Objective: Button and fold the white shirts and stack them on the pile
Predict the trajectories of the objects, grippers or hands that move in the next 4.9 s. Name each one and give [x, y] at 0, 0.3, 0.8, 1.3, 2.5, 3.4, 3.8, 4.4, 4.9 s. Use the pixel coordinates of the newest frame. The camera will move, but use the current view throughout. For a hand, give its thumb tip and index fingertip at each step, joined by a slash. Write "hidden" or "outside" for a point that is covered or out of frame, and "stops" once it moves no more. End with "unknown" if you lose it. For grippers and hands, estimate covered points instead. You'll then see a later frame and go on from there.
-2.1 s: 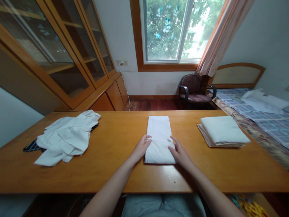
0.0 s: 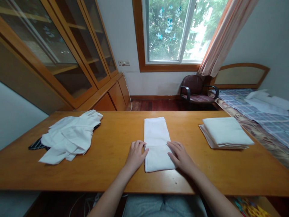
white folded shirt: [158, 145] [158, 145] [158, 144] [158, 144] [158, 144] [157, 141] [156, 139] [157, 140] [156, 141]
left hand: [147, 149]/[146, 145] [148, 147]/[147, 141] [147, 144]/[146, 139] [146, 144]/[146, 139] [141, 157]/[149, 150] [141, 154]/[149, 145] [140, 156]/[148, 144] [142, 151]/[150, 143] [144, 152]/[151, 149]
right hand: [170, 153]/[167, 144] [171, 149]/[170, 141] [171, 146]/[169, 142] [172, 147]/[170, 142] [176, 159]/[168, 153] [170, 166]/[165, 151] [171, 158]/[164, 149] [171, 157]/[167, 152] [172, 158]/[165, 149]

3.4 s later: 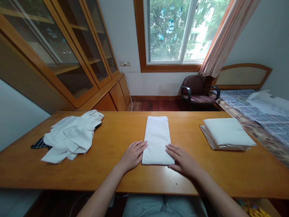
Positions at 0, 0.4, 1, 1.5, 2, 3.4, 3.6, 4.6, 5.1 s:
left hand: [142, 154]/[149, 145] [141, 156]/[148, 145] [143, 151]/[150, 143] [145, 152]/[151, 149] [145, 148]/[147, 148] [147, 141]/[140, 134] [145, 139]/[140, 132] [152, 141]/[153, 133] [146, 138]/[145, 130]
right hand: [170, 166]/[165, 151] [172, 158]/[165, 149] [172, 158]/[168, 152] [172, 158]/[166, 149] [170, 149]/[168, 151] [166, 138]/[167, 139] [168, 139]/[168, 134] [157, 141]/[157, 133] [160, 140]/[161, 132]

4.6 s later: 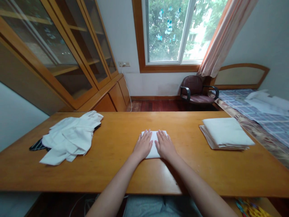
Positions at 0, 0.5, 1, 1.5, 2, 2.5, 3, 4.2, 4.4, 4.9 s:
left hand: [151, 141]/[153, 133] [145, 138]/[145, 131] [142, 137]/[142, 131] [140, 137]/[143, 133] [141, 137]/[143, 133] [142, 138]/[144, 127] [141, 136]/[144, 126] [147, 136]/[148, 131] [146, 135]/[148, 131] [158, 140]/[158, 132]
right hand: [156, 141]/[156, 133] [159, 140]/[160, 132] [166, 139]/[167, 133] [170, 137]/[168, 136] [168, 134]/[166, 129] [168, 134]/[166, 133] [170, 134]/[167, 133] [166, 140]/[162, 135] stops

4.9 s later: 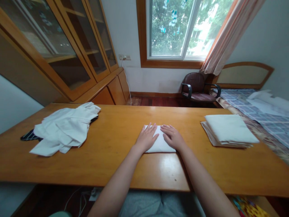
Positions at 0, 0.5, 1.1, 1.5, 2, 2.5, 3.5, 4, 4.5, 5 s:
white folded shirt: [159, 139] [159, 139] [159, 139] [159, 139] [158, 139] [159, 139] [156, 137] [155, 134] stops
left hand: [158, 135]/[158, 127] [150, 133]/[150, 126] [143, 133]/[146, 127] [138, 134]/[145, 125] [140, 134]/[147, 127] [144, 134]/[148, 128] [139, 132]/[143, 128] [137, 132]/[141, 127] [149, 139]/[151, 132] [147, 138]/[152, 133]
right hand: [165, 135]/[159, 130] [167, 133]/[163, 128] [171, 131]/[169, 126] [175, 132]/[170, 125] [171, 133]/[166, 128] [172, 133]/[166, 128] [162, 145]/[158, 138] [160, 146]/[156, 135] [163, 141]/[158, 137] [163, 140]/[159, 136]

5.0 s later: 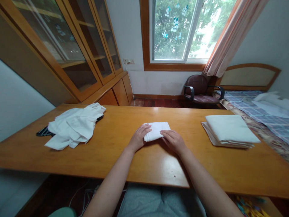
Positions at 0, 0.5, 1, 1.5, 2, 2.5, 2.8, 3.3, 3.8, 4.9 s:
left hand: [149, 136]/[153, 131] [147, 134]/[147, 130] [144, 125]/[139, 120] [155, 141]/[155, 139] [147, 131]/[149, 131] [149, 133]/[149, 130] [149, 133]/[149, 135] [151, 138]/[148, 139] [148, 135]/[146, 140] [149, 122]/[151, 121]
right hand: [163, 138]/[159, 134] [164, 137]/[166, 125] [165, 132]/[165, 132] [172, 128]/[169, 131] [164, 138]/[167, 131] [165, 138]/[164, 138] [168, 139]/[167, 139] [165, 142]/[165, 141] [167, 142]/[164, 140] [164, 142]/[163, 140]

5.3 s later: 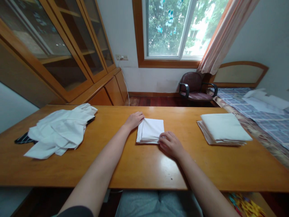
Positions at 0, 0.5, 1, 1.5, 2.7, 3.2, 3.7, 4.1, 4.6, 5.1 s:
white folded shirt: [151, 131] [149, 131] [149, 130] [150, 126] [147, 133] [149, 135] [152, 139] [151, 140] [152, 141] [148, 140]
left hand: [143, 119]/[144, 120] [140, 118]/[143, 117] [140, 120]/[142, 121] [136, 126]/[136, 127] [137, 144]/[136, 147] [142, 131]/[143, 131] [145, 137]/[142, 133] [145, 122]/[145, 121] [145, 129]/[143, 128] [141, 125]/[137, 127]
right hand: [161, 141]/[159, 142] [161, 143]/[159, 142] [151, 142]/[150, 142] [161, 132]/[160, 131] [164, 136]/[162, 137] [158, 137]/[160, 135] [164, 132]/[165, 128] [162, 128]/[163, 129] [162, 127]/[162, 129] [161, 127]/[160, 131]

